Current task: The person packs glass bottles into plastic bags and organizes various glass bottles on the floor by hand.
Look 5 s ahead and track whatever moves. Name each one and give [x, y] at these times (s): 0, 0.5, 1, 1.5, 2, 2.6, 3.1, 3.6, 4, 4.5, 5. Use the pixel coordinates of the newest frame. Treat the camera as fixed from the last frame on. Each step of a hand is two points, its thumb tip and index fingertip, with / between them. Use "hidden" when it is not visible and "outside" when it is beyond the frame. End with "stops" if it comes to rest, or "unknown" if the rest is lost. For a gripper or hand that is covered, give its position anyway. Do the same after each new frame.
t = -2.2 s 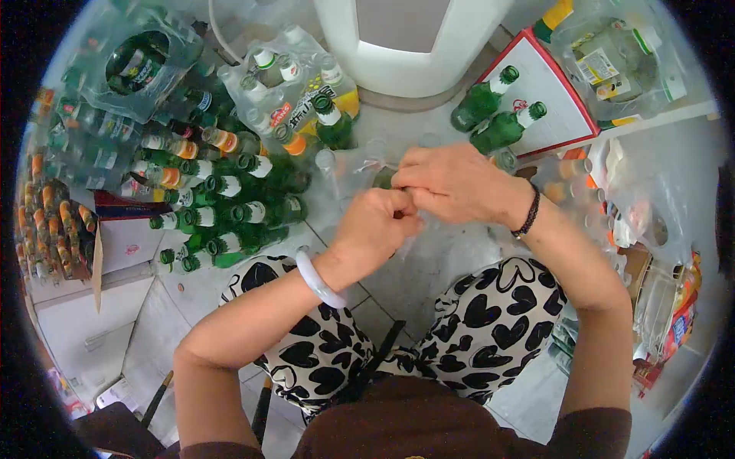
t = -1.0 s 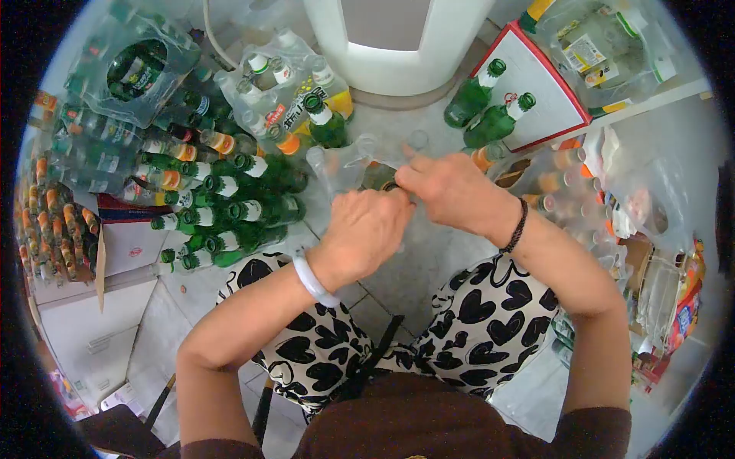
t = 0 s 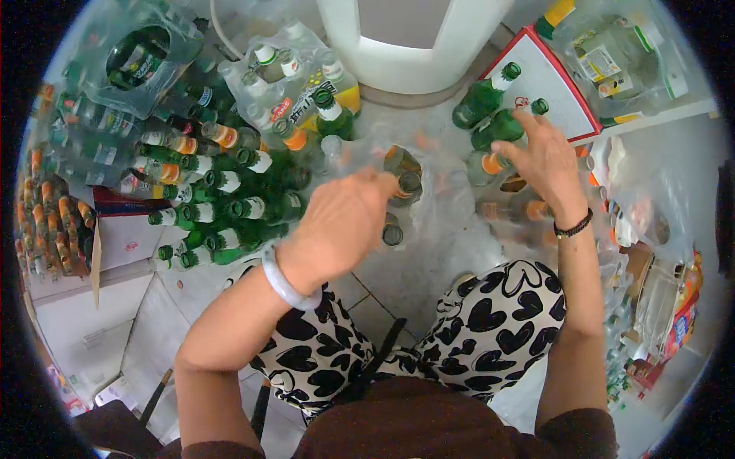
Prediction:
clear plastic bag of bottles: [408, 189] [417, 183] [413, 167] [411, 177] [403, 193] [424, 188] [410, 192] [398, 191] [402, 196] [393, 202] [395, 205]
small clear bottle with orange label: [485, 168] [490, 159] [474, 157] [478, 169] stops
left hand: [375, 206]/[384, 193] [402, 198]/[403, 179] [422, 194]/[414, 182] [441, 205]/[424, 192] [432, 212]/[427, 199] [437, 195]/[430, 195] [431, 188]/[435, 177] [394, 198]/[377, 198] [376, 195]/[363, 194] [368, 208]/[358, 204] [366, 213]/[361, 208]
right hand: [503, 140]/[518, 115] [494, 169]/[494, 148] [484, 160]/[484, 154] [492, 163]/[494, 155] [458, 265]/[464, 264] [436, 222]/[422, 233] [427, 225]/[414, 225] [433, 231]/[427, 228] [461, 227]/[447, 221] [443, 218]/[430, 215] [452, 220]/[437, 212]

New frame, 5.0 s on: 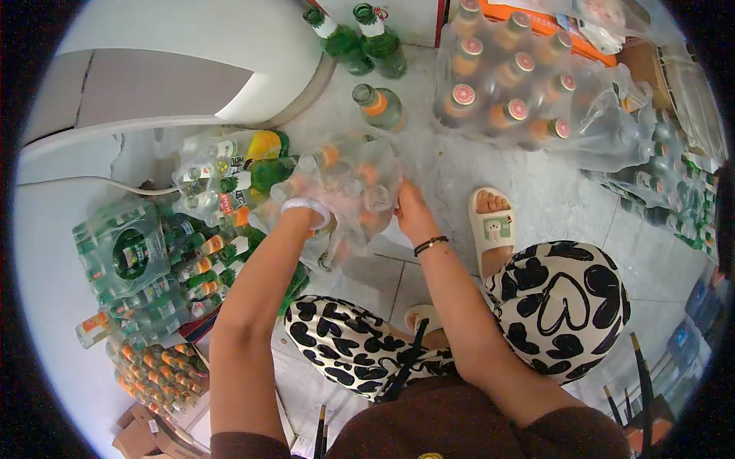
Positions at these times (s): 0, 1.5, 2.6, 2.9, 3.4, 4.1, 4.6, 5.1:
clear plastic bag of bottles: [345, 195] [289, 254] [295, 246] [297, 243] [292, 244] [295, 243] [293, 241] [299, 235]
small clear bottle with orange label: [379, 107] [332, 118] [274, 262] [276, 255] [286, 244] [318, 210] [322, 206] [318, 219]
left hand: [331, 218]/[329, 213] [281, 279]/[251, 259] unknown
right hand: [394, 172]/[385, 171] [290, 104]/[323, 88] [232, 294]/[243, 277] [235, 280]/[243, 264] [253, 275]/[264, 260] [290, 231]/[301, 221] [298, 232]/[289, 201] [289, 232]/[291, 213]

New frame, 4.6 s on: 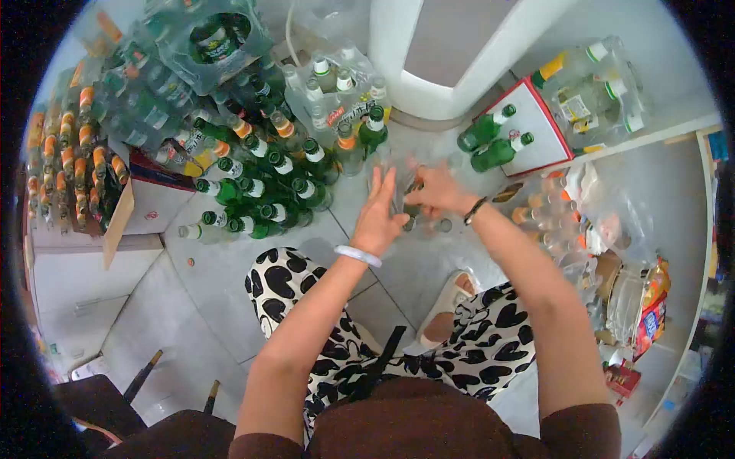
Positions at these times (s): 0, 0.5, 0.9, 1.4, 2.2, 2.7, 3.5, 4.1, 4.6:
clear plastic bag of bottles: [418, 197] [428, 198] [439, 196] [436, 196] [446, 188] [434, 184] [438, 184] [440, 187] [432, 173]
left hand: [401, 221]/[390, 170] [401, 218]/[393, 167] [429, 192]/[428, 179] [447, 193]/[441, 193] [439, 182]/[449, 173] [441, 180]/[433, 172] [446, 181]/[444, 171] [446, 177]/[444, 170] [447, 207]/[436, 207]
right hand: [415, 195]/[415, 172] [426, 190]/[428, 182] [514, 208]/[515, 196] [554, 199]/[554, 190] [563, 201]/[560, 193] [539, 197]/[540, 189] [527, 193]/[528, 186] [490, 199]/[493, 191] [462, 215]/[463, 200]

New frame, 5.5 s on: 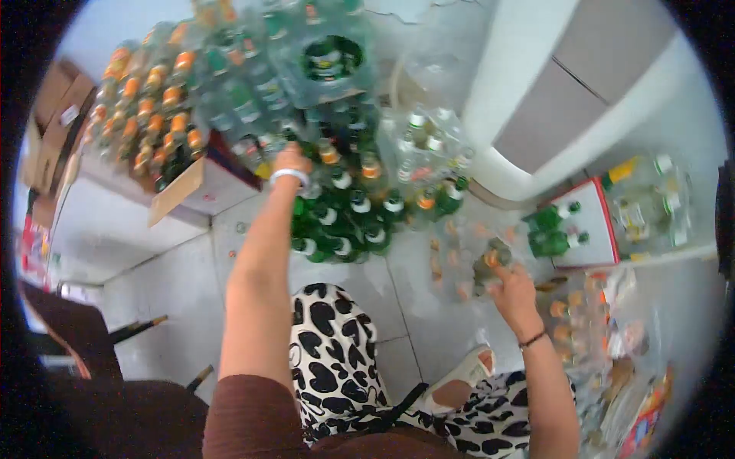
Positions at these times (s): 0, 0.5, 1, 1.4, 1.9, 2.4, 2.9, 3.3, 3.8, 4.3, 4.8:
clear plastic bag of bottles: [477, 258] [482, 261] [497, 267] [497, 267] [497, 267] [486, 258] [483, 260] [480, 260] [477, 256] [476, 260] [486, 272]
large clear bottle with orange label: hidden [296, 172] [367, 230] [561, 273] [558, 300] [522, 272] [519, 282] [500, 274] [493, 270] [488, 267] [512, 268]
left hand: [303, 161]/[294, 153] [270, 151]/[263, 142] [190, 205]/[186, 173] [511, 220]/[509, 184] [448, 268]/[451, 246] [462, 294]/[464, 274] [472, 283]/[457, 275] [467, 285]/[459, 289] [462, 284]/[456, 289] [461, 283]/[460, 289] [433, 278]/[433, 272]
right hand: [490, 289]/[494, 267] [494, 288]/[501, 276] [511, 264]/[499, 263] [617, 305]/[596, 274] [595, 312]/[593, 297] [522, 272]/[534, 255] [527, 282]/[537, 263] [506, 267]/[514, 249] [491, 256]/[502, 242] [489, 255]/[495, 248] [523, 228]/[510, 246]

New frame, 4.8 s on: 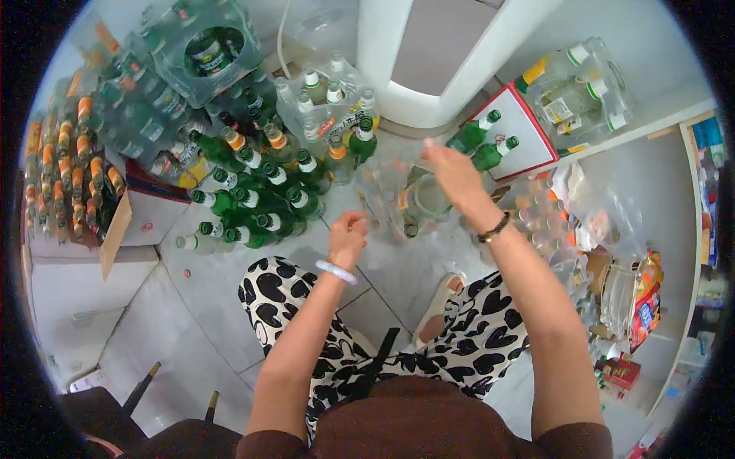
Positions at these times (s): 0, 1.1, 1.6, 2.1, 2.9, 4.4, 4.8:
clear plastic bag of bottles: [408, 197] [417, 192] [428, 192] [438, 183] [408, 184] [485, 184] [475, 193]
left hand: [365, 222]/[364, 216] [392, 187]/[389, 186] [405, 178]/[406, 162] [423, 177]/[401, 165] [306, 139]/[294, 91] [488, 171]/[487, 155] [484, 172]/[481, 159]
right hand: [429, 142]/[426, 165] [452, 187]/[455, 189] [465, 198]/[468, 203] [469, 145]/[474, 132] [432, 153]/[438, 153] [459, 198]/[460, 198] [465, 198]/[464, 197]

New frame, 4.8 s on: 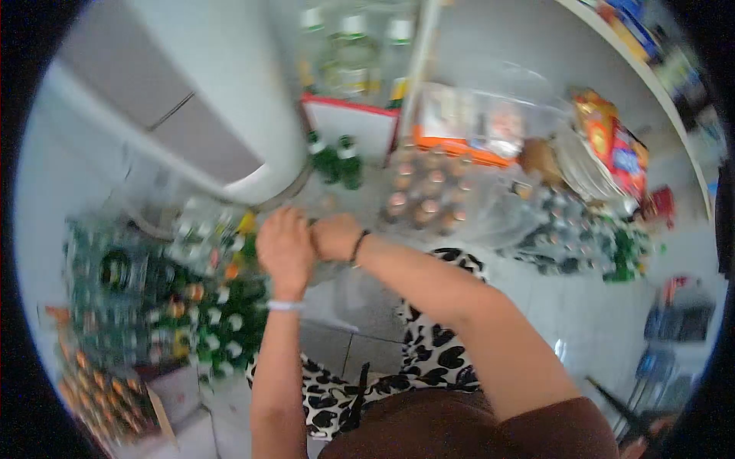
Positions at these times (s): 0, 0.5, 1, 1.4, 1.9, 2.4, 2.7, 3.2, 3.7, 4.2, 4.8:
clear plastic bag of bottles: [322, 235] [288, 253] [281, 237] [263, 239] [285, 228] [284, 226] [285, 226] [286, 235] stops
green glass bottle: [324, 161] [324, 161] [324, 161] [324, 161] [324, 161] [317, 160] [318, 167] [311, 147] [206, 219] [107, 320] [151, 365]
green glass bottle: [349, 165] [349, 165] [349, 165] [349, 165] [349, 165] [349, 165] [349, 165] [349, 165] [349, 165] [347, 165] [177, 218]
left hand: [302, 223]/[294, 213] [301, 309]/[322, 304] [282, 274]/[295, 253] [259, 262]/[276, 247] [263, 262]/[284, 248] [265, 262]/[284, 263] [271, 259]/[274, 271] [221, 253]/[222, 254] [230, 115]/[221, 109] [74, 330]/[81, 337] [137, 372]/[137, 378]
right hand: [316, 248]/[319, 245] [325, 264]/[331, 252] [304, 239]/[307, 237] [283, 243]/[289, 241] [326, 148]/[317, 124] [301, 150]/[308, 136] [303, 145]/[312, 135] [293, 126]/[307, 116] [259, 53]/[256, 44] [352, 149]/[349, 140] [143, 193]/[139, 154]

